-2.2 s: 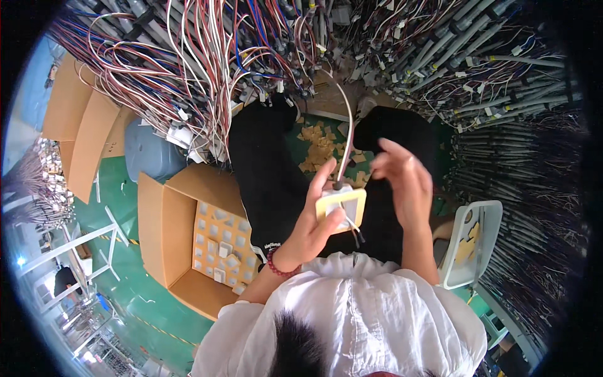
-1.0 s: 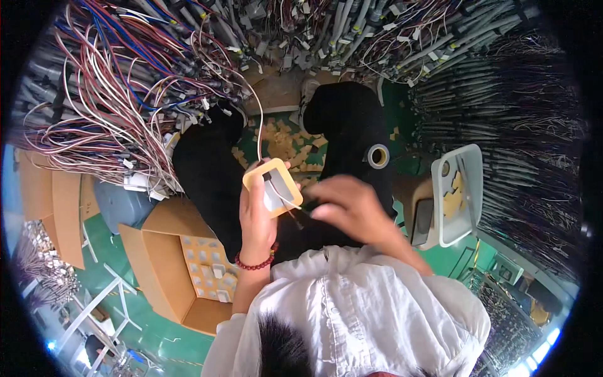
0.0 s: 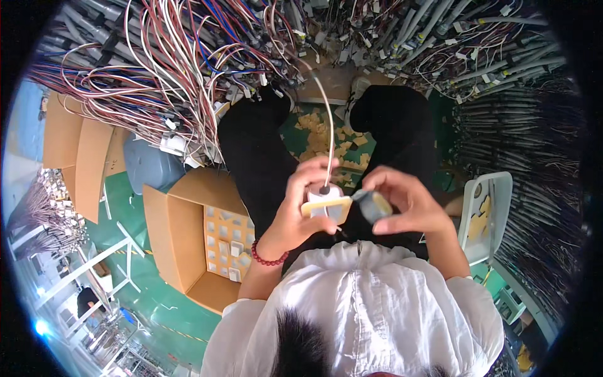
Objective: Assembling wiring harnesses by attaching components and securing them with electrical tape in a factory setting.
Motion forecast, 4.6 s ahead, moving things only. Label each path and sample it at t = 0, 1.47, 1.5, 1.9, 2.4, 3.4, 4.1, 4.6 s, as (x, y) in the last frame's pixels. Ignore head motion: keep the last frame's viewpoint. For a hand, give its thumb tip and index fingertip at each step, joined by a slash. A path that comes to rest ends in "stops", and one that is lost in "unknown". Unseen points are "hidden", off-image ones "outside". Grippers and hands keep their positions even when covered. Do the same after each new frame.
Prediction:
white plastic housing with yellow rim: (326, 205) (322, 229) (321, 229) (326, 213) (325, 191) (315, 217) (316, 196) (323, 221)
gray tape roll: (375, 206) (362, 219) (363, 221) (374, 222) (350, 184) (359, 227) (319, 166) (348, 198)
red and white wire pair: (331, 127) (369, 131) (370, 131) (375, 127) (351, 112) (355, 128) (339, 124) (356, 137)
left hand: (339, 227)/(324, 167) (330, 223)/(329, 211) (329, 224)/(328, 213) (320, 204)/(319, 188) (329, 197)/(318, 196) (312, 205)/(298, 205) (310, 196)/(305, 201) (314, 213)/(301, 220)
right hand: (374, 232)/(367, 193) (374, 246)/(347, 208) (376, 249)/(348, 211) (392, 246)/(351, 214) (366, 153)/(350, 189) (366, 251)/(342, 214) (365, 168)/(329, 198) (354, 224)/(333, 186)

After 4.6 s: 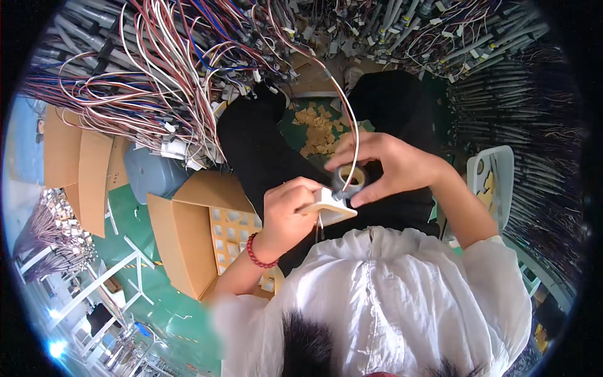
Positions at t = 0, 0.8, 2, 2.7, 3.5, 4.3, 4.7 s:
white plastic housing with yellow rim: (329, 205) (324, 215) (330, 219) (330, 128) (296, 107) hidden hidden
gray tape roll: (351, 179) (360, 185) (341, 180) hidden hidden (422, 134) (422, 134)
red and white wire pair: (352, 118) (351, 113) (354, 114) (337, 64) (286, 73) hidden hidden
red and white wire pair: hidden hidden hidden hidden hidden (242, 137) (276, 136)
left hand: (319, 199)/(307, 206) (324, 204)/(319, 203) (336, 212)/(341, 198) (320, 131)/(313, 108) (252, 86)/(239, 82) (248, 160)/(249, 156) (252, 205)/(254, 206)
right hand: (360, 205)/(334, 169) (360, 203)/(345, 189) (356, 200)/(319, 172) (427, 159)/(423, 160) (411, 140)/(412, 120) (242, 121)/(235, 130) (320, 47)/(312, 50)

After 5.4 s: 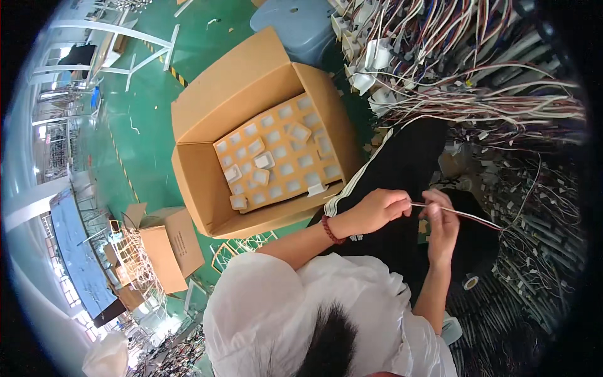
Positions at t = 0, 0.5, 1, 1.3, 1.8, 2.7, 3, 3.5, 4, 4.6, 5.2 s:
white plastic housing with yellow rim: (300, 133) (314, 150) (328, 166) (437, 237) (457, 268) (457, 252) (466, 256) (496, 227) (492, 232) (500, 240) (504, 251)
red and white wire pair: (466, 216) (482, 190) (495, 214) (511, 242) (514, 270) (504, 246) (499, 240) (505, 205) (494, 203) (501, 214) (503, 224)
left hand: (409, 204)/(404, 215) (293, 135)/(306, 123) (316, 162)/(312, 162) (399, 220)/(404, 212) (411, 239)/(430, 239) (425, 235)/(435, 231) (427, 241)/(430, 237) (424, 234)/(422, 234) (425, 243)/(421, 243) (423, 236)/(425, 236) (441, 211)/(452, 236)
right hand: (432, 204)/(425, 198) (442, 205)/(434, 202) (430, 215)/(436, 209) (437, 237)/(446, 230) (438, 272)/(446, 272) (447, 244)/(443, 240) (445, 248)/(451, 226) (474, 243)/(487, 241) (445, 240)/(438, 229) (446, 243)/(442, 242) (446, 247)/(443, 246)

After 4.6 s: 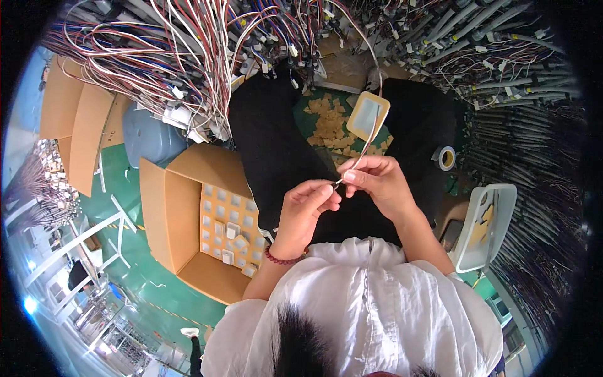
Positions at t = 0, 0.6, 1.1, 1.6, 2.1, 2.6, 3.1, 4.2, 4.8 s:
white plastic housing with yellow rim: (368, 117) (379, 122) (384, 126) (374, 130) (346, 143) (347, 140) (369, 140) (359, 131) (365, 129)
red and white wire pair: (380, 77) (390, 82) (395, 87) (385, 88) (364, 97) (363, 95) (382, 99) (372, 96) (376, 94)
left hand: (325, 189)/(333, 184) (295, 165)/(357, 155) (328, 179)/(352, 156) (321, 198)/(343, 166) (286, 215)/(308, 181) (293, 220)/(316, 189) (301, 188)/(293, 165) (332, 171)/(339, 172) (336, 169)/(345, 162)
right hand: (349, 172)/(347, 174) (352, 176)/(351, 176) (345, 176)/(344, 176) (355, 167)/(358, 172) (332, 190)/(326, 180) (339, 185)/(334, 179) (344, 186)/(345, 183) (502, 221)/(503, 215) (472, 229)/(473, 226)

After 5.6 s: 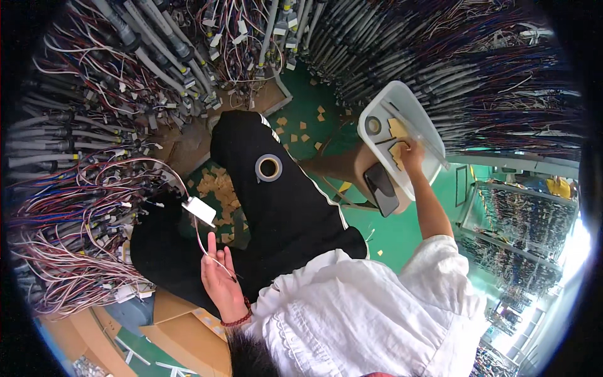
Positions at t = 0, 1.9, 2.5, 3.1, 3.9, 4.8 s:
white plastic housing with yellow rim: (200, 211) (199, 224) (198, 218) (199, 217) stops
gray adhesive foam pad: hidden (222, 255) (224, 256) (223, 239) (214, 247) (224, 251)
tan backing paper: hidden (229, 249) (206, 246) (187, 243) hidden hidden
left hand: (205, 258)/(211, 254) (219, 268)/(220, 263) (219, 260)/(222, 253) (215, 257)/(219, 251) (221, 258)/(227, 254) (231, 256)/(235, 252)
right hand: (401, 145)/(400, 141) (225, 250)/(227, 251) (226, 252)/(227, 251) (229, 226)/(227, 231) (219, 235)/(218, 240) (221, 250)/(217, 251)

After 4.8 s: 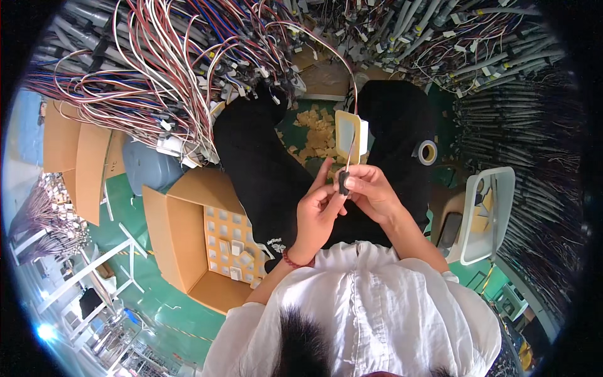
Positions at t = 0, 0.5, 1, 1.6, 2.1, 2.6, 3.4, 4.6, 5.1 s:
white plastic housing with yellow rim: (351, 137) (326, 150) (342, 168) (338, 213) (341, 211) (348, 211) (334, 162) (340, 181) (330, 191)
gray tape roll: (426, 153) (426, 153) (426, 153) (426, 153) (426, 153) (426, 153) (426, 153) (416, 159) (365, 206)
red and white wire pair: (355, 94) (328, 92) (361, 95) (371, 110) (372, 109) (401, 103) (357, 83) (364, 97) (361, 99)
gray adhesive foam pad: (343, 183) (353, 192) hidden hidden hidden hidden hidden hidden hidden
left hand: (342, 192)/(345, 192) (304, 131)/(325, 120) (340, 179)/(338, 152) (344, 212)/(322, 154) (344, 213)/(320, 152) (351, 206)/(338, 156) (323, 167)/(324, 144) (352, 187)/(350, 172) (347, 193)/(345, 187)
right hand: (350, 181)/(338, 179) (359, 185)/(341, 190) (349, 191)/(342, 175) (342, 194)/(338, 189) (345, 201)/(336, 190) (350, 196)/(349, 183) (346, 192)/(340, 192) (410, 180)/(415, 141) (364, 228)/(358, 190)

